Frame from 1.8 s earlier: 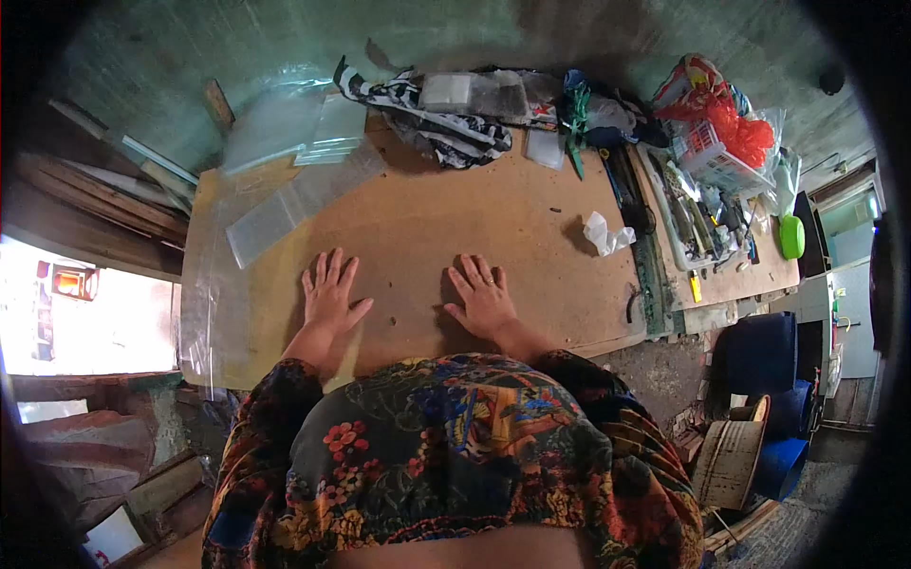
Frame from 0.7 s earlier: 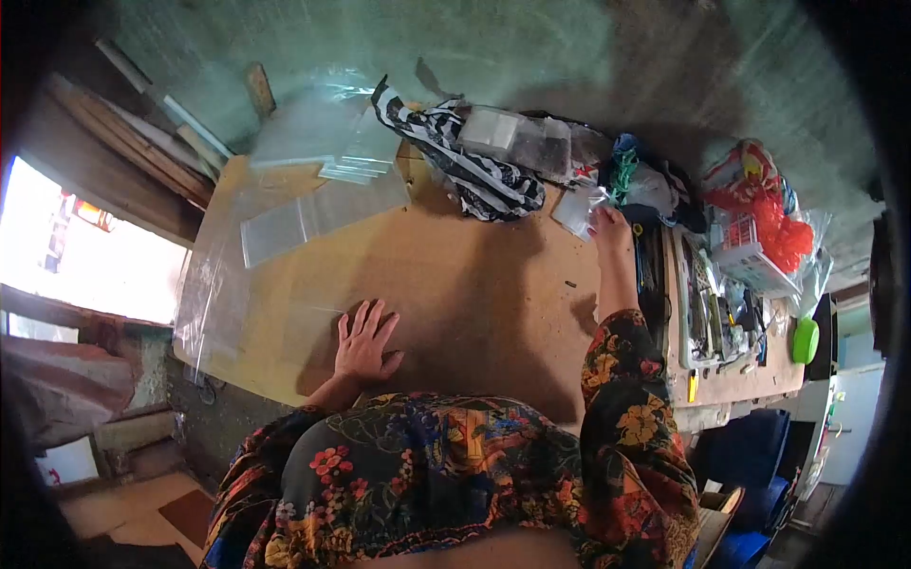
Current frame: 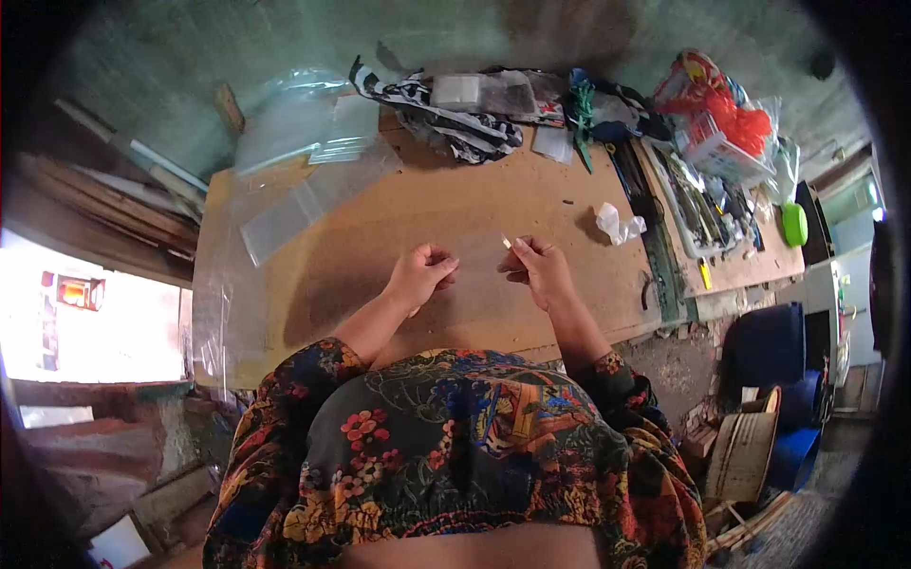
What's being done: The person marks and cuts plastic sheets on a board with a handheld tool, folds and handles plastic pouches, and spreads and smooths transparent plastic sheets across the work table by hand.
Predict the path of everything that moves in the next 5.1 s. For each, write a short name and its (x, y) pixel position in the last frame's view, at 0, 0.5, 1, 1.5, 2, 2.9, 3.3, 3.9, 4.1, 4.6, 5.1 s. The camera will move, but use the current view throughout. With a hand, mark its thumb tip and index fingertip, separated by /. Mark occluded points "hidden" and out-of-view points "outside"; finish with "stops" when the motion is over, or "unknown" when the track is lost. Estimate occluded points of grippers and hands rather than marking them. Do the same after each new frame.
curved black hand tool: (645, 294) (645, 294) (645, 294) (645, 294) (645, 294) (645, 294) (646, 286) (523, 261) (522, 260) (542, 253) (625, 277)
small clear plastic pouch: (487, 252) (572, 240) (576, 231) stops
small clear plastic pouch: (473, 256) (468, 237) (483, 260) (505, 274) (505, 274) (505, 274) (505, 274) (505, 274) (505, 274) (505, 274) (502, 281)
left hand: (456, 259)/(452, 258) (453, 247)/(447, 250) (469, 256)/(456, 265) (401, 253)/(402, 234) (489, 267)/(491, 239) (493, 268)/(493, 238) unknown
right hand: (513, 242)/(511, 247) (589, 241)/(588, 238) (499, 253)/(500, 240) (544, 259)/(559, 241) unknown

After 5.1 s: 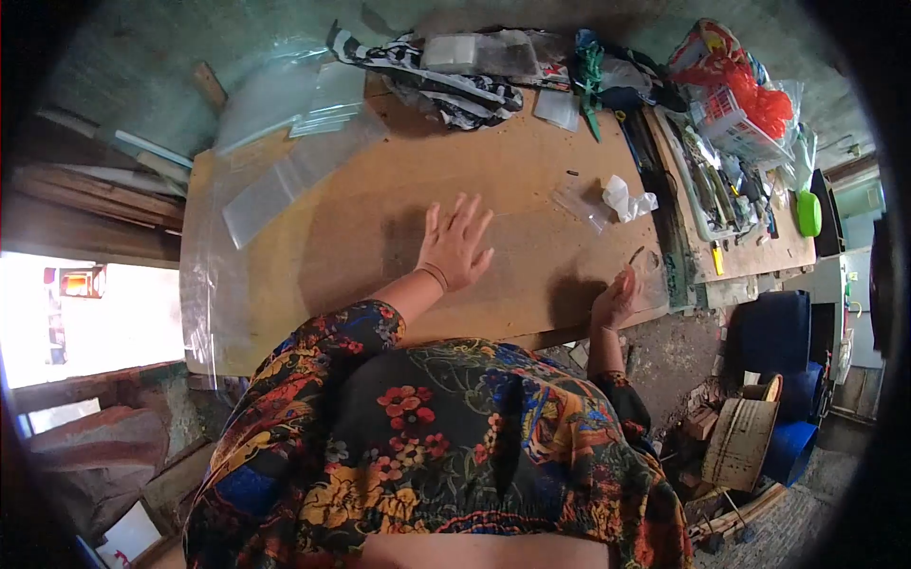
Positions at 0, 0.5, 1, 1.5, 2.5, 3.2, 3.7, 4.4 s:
curved black hand tool: (633, 259) (641, 265) (639, 266) (639, 267) (639, 265) (639, 263) (638, 264) (527, 209)
large clear plastic sheet: (416, 256) (402, 262) (390, 265) (394, 262) (387, 265) stops
left hand: (487, 251)/(485, 212) (369, 278)/(382, 252) (304, 298)/(307, 274) (309, 270)/(328, 251) (290, 275)/(275, 251) (298, 278)/(284, 251) (302, 276)/(277, 255) (301, 277)/(278, 255)
right hand: (623, 274)/(630, 266) (626, 271)/(631, 261) (627, 271)/(633, 260) (629, 269)/(633, 261) (631, 269)/(635, 261) (630, 269)/(635, 260) (630, 269)/(634, 260) (545, 234)/(551, 217)

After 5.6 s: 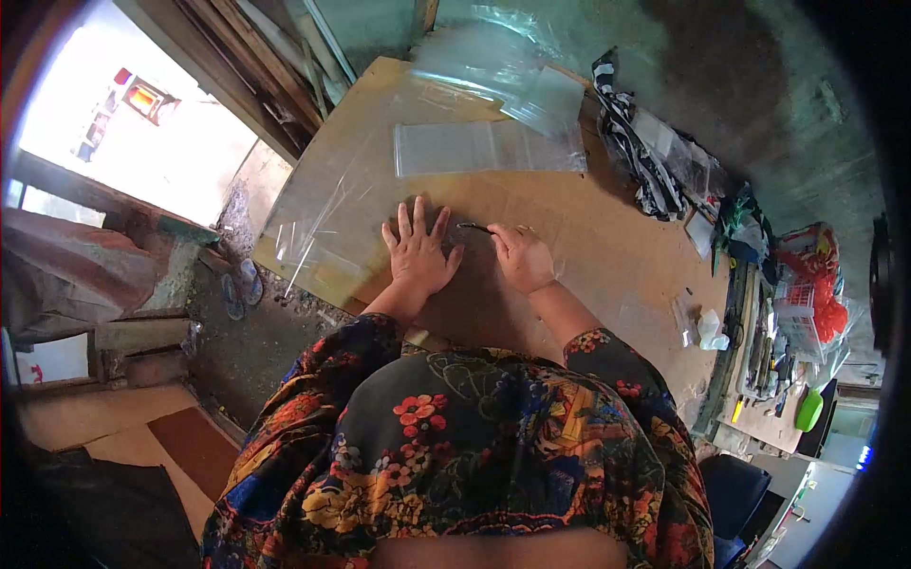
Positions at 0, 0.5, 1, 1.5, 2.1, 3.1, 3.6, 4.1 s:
curved black hand tool: (478, 228) (492, 217) (711, 374) (705, 394) (705, 406) stops
large clear plastic sheet: (527, 270) (527, 270) (527, 270) (559, 303) (563, 294) (374, 90) (400, 142) (390, 184)
folded stack of clear plastic sheets: (490, 147) (490, 147) (490, 147) (490, 147) (490, 147) (490, 147) (499, 161) (525, 230)
right hand: (497, 237)/(493, 229) (507, 235)/(506, 224) (699, 384)/(705, 380) (694, 398)/(696, 399) (637, 341)/(670, 315) (468, 102)/(465, 63) (505, 189)/(493, 170) (545, 249)/(544, 244)

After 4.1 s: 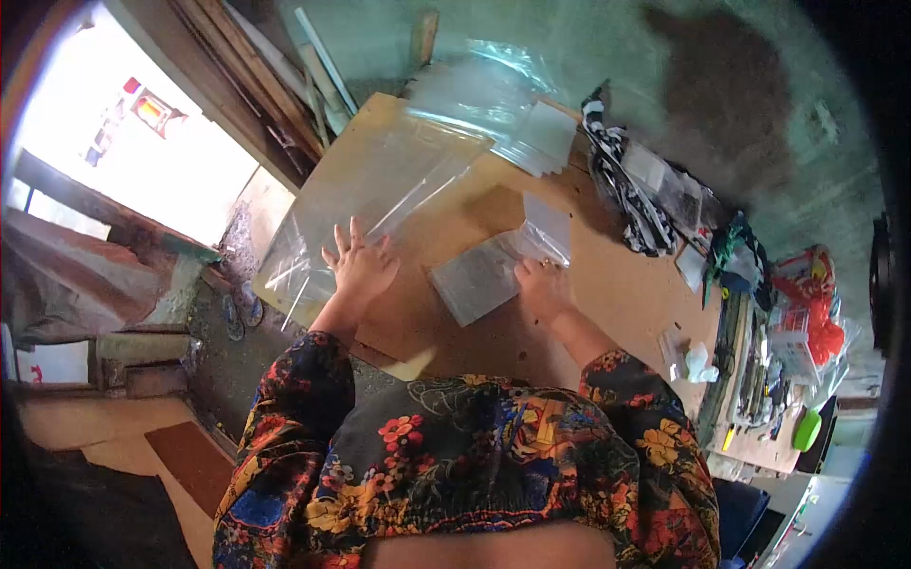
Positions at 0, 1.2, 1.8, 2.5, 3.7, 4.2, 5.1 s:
folded stack of clear plastic sheets: (505, 266) (528, 321) (474, 187) (494, 192) stops
large clear plastic sheet: hidden hidden (721, 365) (612, 315) (589, 381) (610, 332) (548, 355)
left hand: (389, 260)/(382, 237) (511, 316)/(516, 312) (455, 180)/(428, 171) (599, 316)/(591, 314) (590, 366)/(594, 359) (568, 372)/(577, 373) (531, 384)/(550, 383)
right hand: (525, 284)/(524, 279) (532, 321)/(534, 316) (757, 387)/(757, 389) (671, 342)/(668, 332) (601, 374)/(603, 355) (659, 329)/(660, 329) (569, 321)/(577, 308)

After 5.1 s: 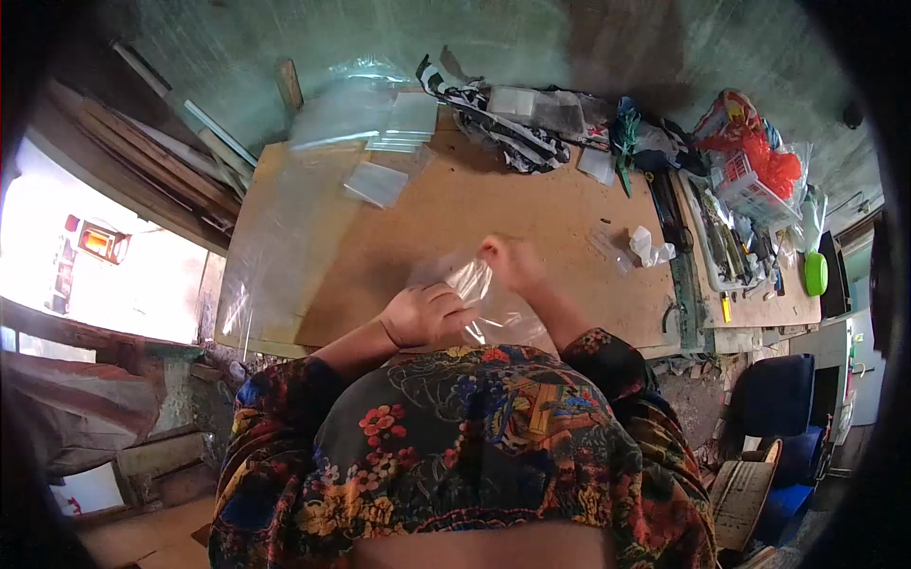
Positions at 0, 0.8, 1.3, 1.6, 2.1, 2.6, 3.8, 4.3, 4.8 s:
small clear plastic pouch: (611, 249) (611, 249) (611, 249) (611, 249) (611, 249) (615, 241) (571, 279) (568, 282) (565, 288)
large clear plastic sheet: (477, 296) (490, 244) (471, 263) (487, 266) (455, 262) (482, 269) stops
left hand: (455, 319)/(471, 311) (470, 233)/(463, 240) (468, 173)/(463, 159) (497, 309)/(496, 275) (394, 295)/(418, 267) (444, 302)/(448, 263) (538, 270)/(534, 266) (553, 279)/(555, 257) (555, 280)/(557, 251)
right hand: (480, 256)/(484, 242) (526, 241)/(527, 242) (543, 259)/(538, 265) (568, 265)/(568, 266) (524, 285)/(528, 269) (588, 268)/(598, 248) (592, 268)/(591, 267) (580, 302)/(584, 277) (581, 304)/(587, 278)

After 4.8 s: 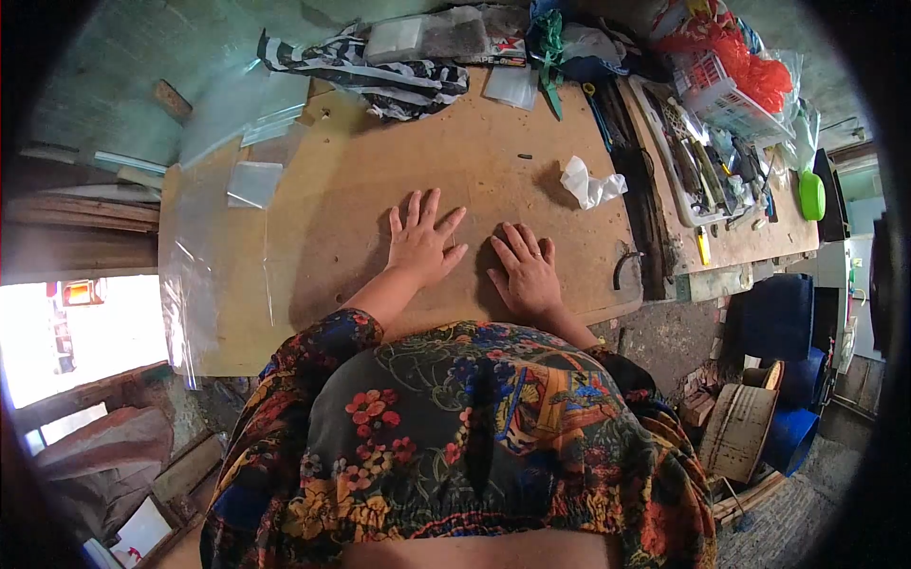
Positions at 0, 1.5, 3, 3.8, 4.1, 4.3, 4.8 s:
curved black hand tool: (619, 267) (626, 259) (482, 237) (574, 256) (583, 252) (588, 252) (592, 250)
right hand: (495, 272)/(498, 239) (619, 266)/(627, 276) (499, 252)/(505, 252) (576, 276)/(576, 269) (577, 274)/(577, 266) (577, 273)/(580, 263) (580, 269)/(585, 259)

